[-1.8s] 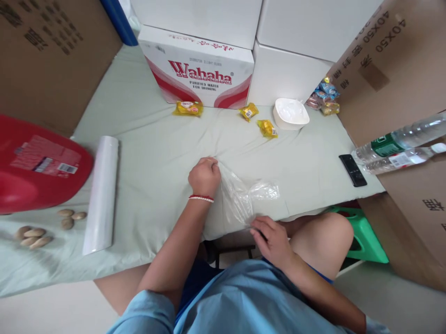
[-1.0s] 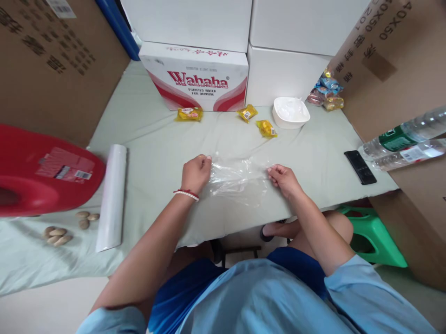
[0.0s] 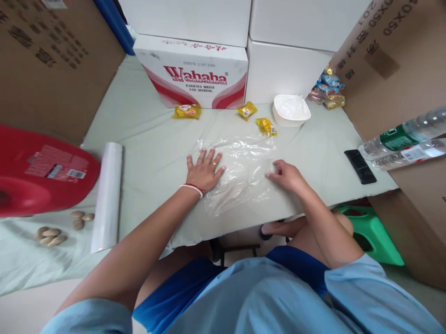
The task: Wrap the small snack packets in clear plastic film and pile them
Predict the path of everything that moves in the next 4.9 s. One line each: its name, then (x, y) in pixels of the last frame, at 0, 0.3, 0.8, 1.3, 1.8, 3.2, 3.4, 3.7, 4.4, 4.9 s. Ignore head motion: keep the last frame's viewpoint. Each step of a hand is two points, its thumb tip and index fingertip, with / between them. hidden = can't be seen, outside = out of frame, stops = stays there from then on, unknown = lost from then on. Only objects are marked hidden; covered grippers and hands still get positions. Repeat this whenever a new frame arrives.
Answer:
yellow snack packet: (266, 126) (266, 126) (266, 126) (266, 126) (268, 114) (237, 173) stops
yellow snack packet: (246, 110) (246, 110) (246, 110) (246, 110) (246, 110) (243, 111) (243, 113) (255, 124) (283, 151) (241, 156)
left hand: (223, 167)/(221, 154) (218, 164)/(214, 150) (217, 164)/(211, 149) (216, 166)/(208, 149) unknown
right hand: (273, 165)/(276, 161) (285, 183)/(285, 178) (213, 242)/(205, 229) (276, 152)/(276, 146) (265, 111)/(264, 118) (248, 118)/(244, 109) (246, 113)/(243, 106) (253, 123)/(253, 120) (289, 157)/(287, 146) (253, 161)/(240, 148)

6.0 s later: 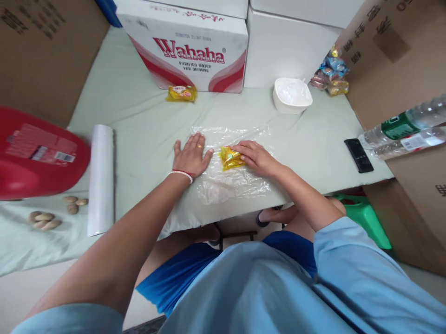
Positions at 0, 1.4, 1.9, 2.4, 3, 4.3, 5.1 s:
clear plastic film sheet: (233, 170) (235, 154) (233, 155) (228, 154) (243, 154) (228, 156) (221, 156)
yellow snack packet: (233, 163) (237, 162) (236, 162) (237, 161) (245, 161) (233, 161) (232, 161)
yellow snack packet: (231, 154) (236, 152) (235, 153) (236, 151) (244, 153) (233, 151) (232, 150)
left hand: (210, 148)/(203, 134) (221, 167)/(238, 158) (217, 169)/(215, 160) (196, 159)/(197, 162) (238, 157)/(245, 153) (220, 151)/(210, 139) (198, 157)/(197, 158)
right hand: (240, 156)/(227, 148) (242, 149)/(240, 150) (241, 146)/(241, 149) (240, 147)/(244, 149) (259, 144)/(259, 142) (237, 157)/(227, 152) (236, 160)/(226, 158)

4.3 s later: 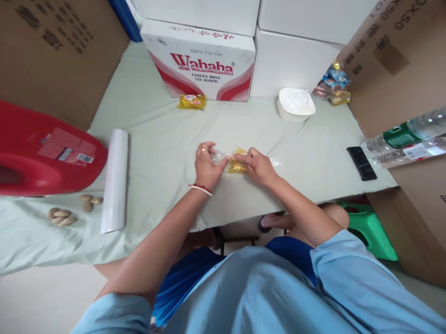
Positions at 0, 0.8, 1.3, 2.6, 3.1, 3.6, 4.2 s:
clear plastic film sheet: (234, 161) (228, 161) (227, 161) (236, 152) (236, 158) (240, 162) (257, 155)
yellow snack packet: (238, 166) (238, 166) (238, 166) (236, 155) (231, 160) (239, 167) (259, 161)
yellow snack packet: (239, 156) (239, 156) (237, 156) (236, 149) (230, 154) (239, 159) (255, 151)
left hand: (227, 155)/(218, 144) (207, 161)/(206, 162) (218, 147)/(222, 145) (228, 159)/(230, 156) (244, 164)/(233, 158) (237, 163)/(228, 160) (258, 165)/(247, 154)
right hand: (243, 162)/(234, 157) (242, 164)/(233, 162) (242, 165)/(234, 164) (242, 160)/(240, 141) (237, 167)/(231, 149) (264, 164)/(258, 154) (265, 166)/(257, 152)

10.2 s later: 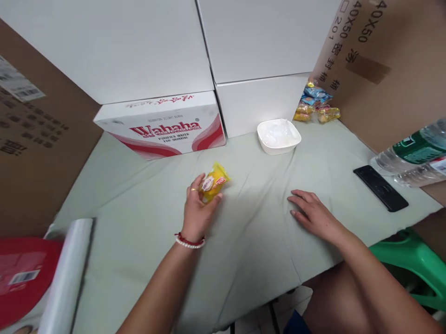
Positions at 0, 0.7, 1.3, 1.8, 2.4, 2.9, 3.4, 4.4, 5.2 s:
yellow snack packet: (213, 183) (237, 181) (223, 179) (226, 178) (222, 179) stops
small crumpled clear plastic cover: hidden hidden hidden (284, 133) (272, 137) (226, 191) (232, 200) hidden hidden
left hand: (220, 193)/(203, 174) (230, 197)/(232, 179) (228, 195)/(231, 179) (227, 195)/(231, 179) (215, 190)/(221, 186) (222, 194)/(224, 197) (233, 201)/(232, 203) (235, 198)/(236, 205) (235, 199)/(236, 206)
right hand: (293, 211)/(287, 201) (284, 201)/(278, 197) (258, 157)/(254, 159) (296, 128)/(295, 132) (281, 134)/(289, 140) (237, 188)/(245, 189) (232, 202)/(239, 204) unknown

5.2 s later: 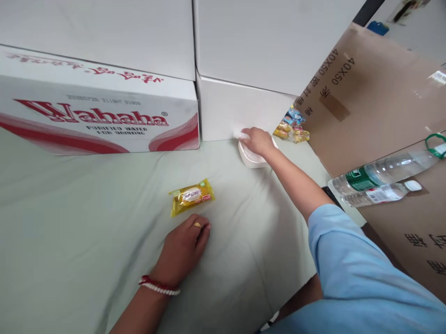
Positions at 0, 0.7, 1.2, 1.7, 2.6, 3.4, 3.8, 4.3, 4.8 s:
clear plastic film sheet: (282, 131) (281, 132) (281, 133) (261, 200) (214, 234) (205, 249) (206, 255) (209, 237) (195, 232)
yellow snack packet: hidden hidden (280, 134) (255, 204) (199, 236) (195, 249) (189, 276) (193, 254) (198, 244)
yellow snack packet: hidden hidden (281, 130) (264, 200) (218, 234) (258, 213) (187, 186) (168, 192) (168, 192)
left hand: (208, 225)/(206, 232) (208, 225)/(207, 231) (207, 225)/(207, 232) (219, 234)/(222, 223) (204, 249)/(204, 208) (198, 245)/(206, 213) (193, 287)/(213, 238) (202, 239)/(204, 207) (206, 223)/(198, 207)

